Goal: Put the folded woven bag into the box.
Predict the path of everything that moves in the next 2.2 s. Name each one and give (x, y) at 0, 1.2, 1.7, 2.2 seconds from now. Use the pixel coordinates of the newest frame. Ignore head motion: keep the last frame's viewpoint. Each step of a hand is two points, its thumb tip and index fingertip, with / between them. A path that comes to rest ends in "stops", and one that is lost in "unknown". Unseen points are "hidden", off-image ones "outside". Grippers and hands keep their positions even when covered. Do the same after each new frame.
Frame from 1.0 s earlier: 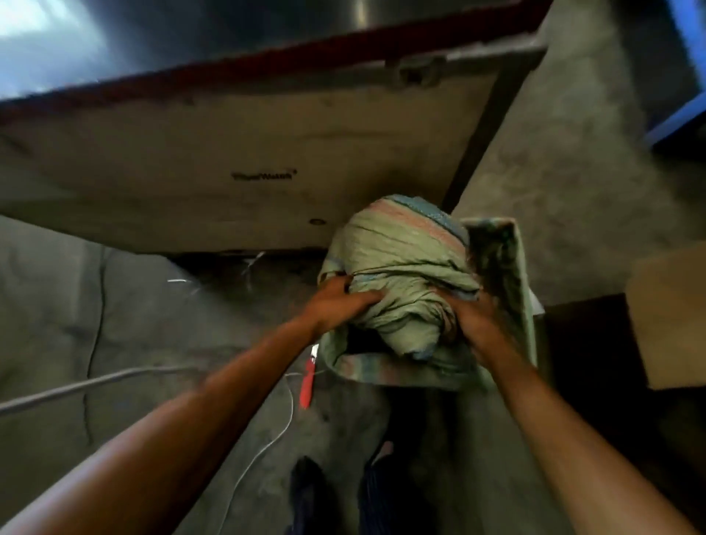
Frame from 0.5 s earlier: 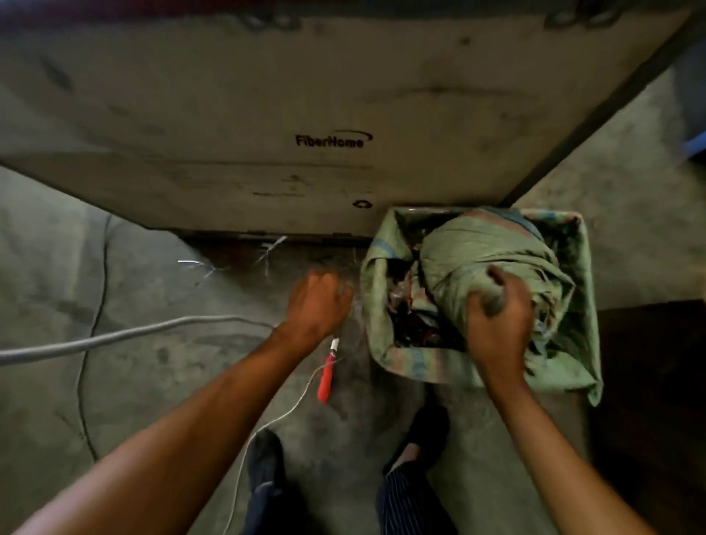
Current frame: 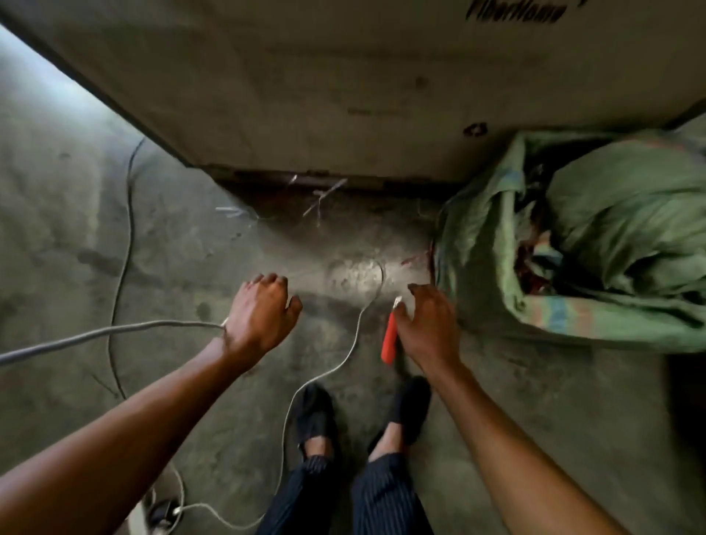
red utility knife: (390, 332) (394, 207) hidden hidden
left hand: (298, 290)/(284, 286) (205, 96)/(193, 133) unknown
right hand: (401, 303)/(409, 291) (361, 232)/(374, 233) unknown

